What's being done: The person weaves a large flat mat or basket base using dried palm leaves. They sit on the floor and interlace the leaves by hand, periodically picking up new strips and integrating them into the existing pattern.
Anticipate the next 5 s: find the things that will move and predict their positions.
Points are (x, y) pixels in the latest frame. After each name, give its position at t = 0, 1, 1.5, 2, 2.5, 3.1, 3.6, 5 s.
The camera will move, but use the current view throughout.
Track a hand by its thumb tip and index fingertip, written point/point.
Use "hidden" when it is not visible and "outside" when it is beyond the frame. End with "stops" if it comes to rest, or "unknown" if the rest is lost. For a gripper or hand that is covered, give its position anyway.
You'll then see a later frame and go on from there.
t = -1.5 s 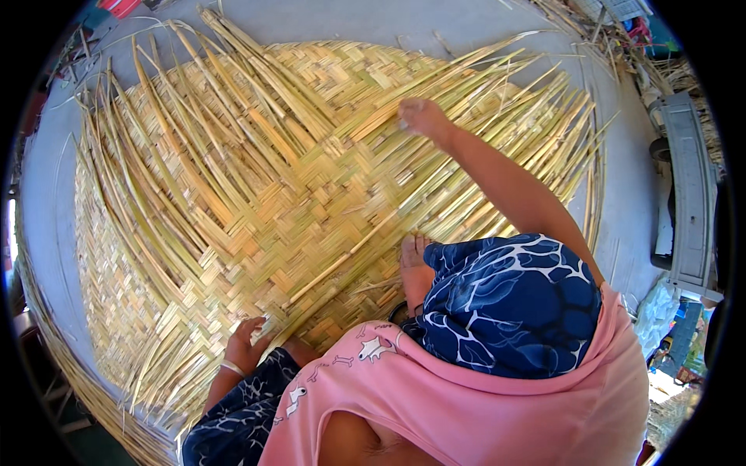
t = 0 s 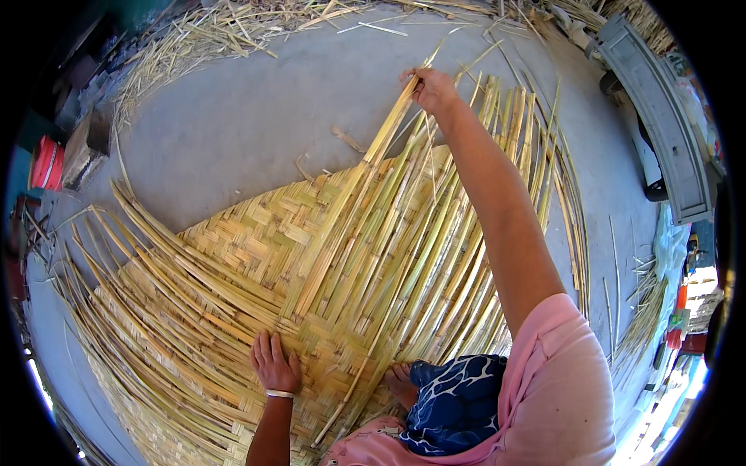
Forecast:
short pale dried leaf strip: (375, 151) (133, 338) (280, 279) (247, 279) (357, 348) (315, 321) (294, 345) (313, 372)
left hand: (292, 355)/(274, 335) (235, 277)/(218, 249) (277, 295)/(261, 289) (255, 305)/(264, 302) (344, 364)/(339, 355) (291, 363)/(270, 348) (244, 416)/(243, 414) (291, 417)/(294, 416)
right hand: (413, 71)/(407, 72) (284, 280)/(291, 269) (319, 281)/(318, 272) (279, 276)/(279, 265) (383, 132)/(429, 61) (371, 248)/(345, 265) (380, 213)/(367, 223) (338, 305)/(329, 304)

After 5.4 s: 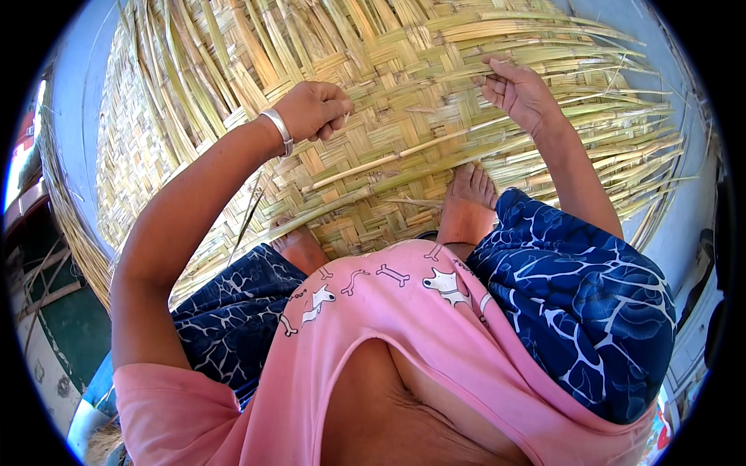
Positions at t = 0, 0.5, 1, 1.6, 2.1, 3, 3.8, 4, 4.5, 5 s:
short pale dried leaf strip: (420, 86) (426, 87) (436, 79) (461, 72) hidden hidden hidden hidden hidden hidden
long yellow dried leaf strip: (445, 137) (445, 137) (445, 137) (445, 137) (486, 118) (528, 76) (501, 48) (528, 73) (502, 84) (564, 110)
left hand: (353, 108)/(349, 116) (376, 112)/(372, 118) (368, 111)/(368, 114) (389, 150)/(385, 136) (404, 153)/(396, 146) (414, 142)/(406, 138) (415, 151)/(406, 152) (383, 158)/(371, 164) (331, 168)/(327, 170) (270, 157)/(274, 141)
right hand: (493, 61)/(481, 57) (477, 60)/(466, 63) (468, 61)/(453, 64) (484, 41)/(473, 46) (454, 96)/(437, 116) (440, 122)/(432, 133) (433, 133)/(434, 128) (462, 111)/(456, 116) (434, 98)/(436, 119) (603, 226)/(601, 226)

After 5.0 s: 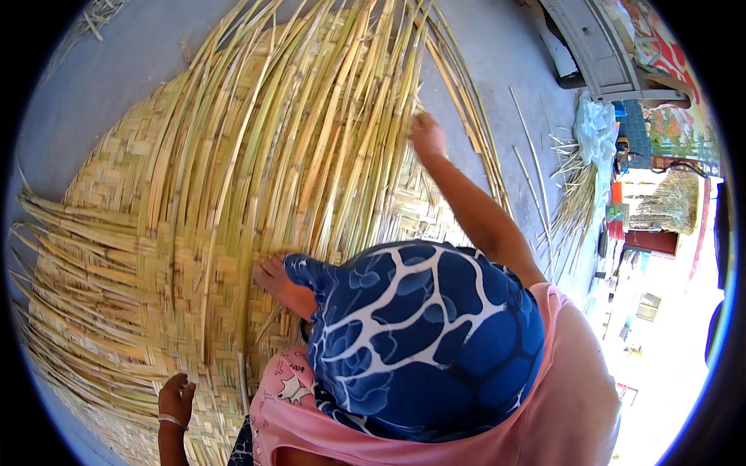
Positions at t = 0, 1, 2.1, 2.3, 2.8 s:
wide orange-tan leaf strip: (455, 99) (459, 94) (484, 131) stops
bunch of long thin dried strips: (473, 93) (473, 93) (515, 148) (504, 155) (506, 148)
left hand: (192, 388)/(184, 377) (143, 356)/(147, 355) (141, 364)/(144, 365) stops
right hand: (413, 123)/(412, 125) (441, 159)/(442, 161) (491, 195)/(505, 189) (482, 191)/(484, 191) (470, 194)/(481, 185)

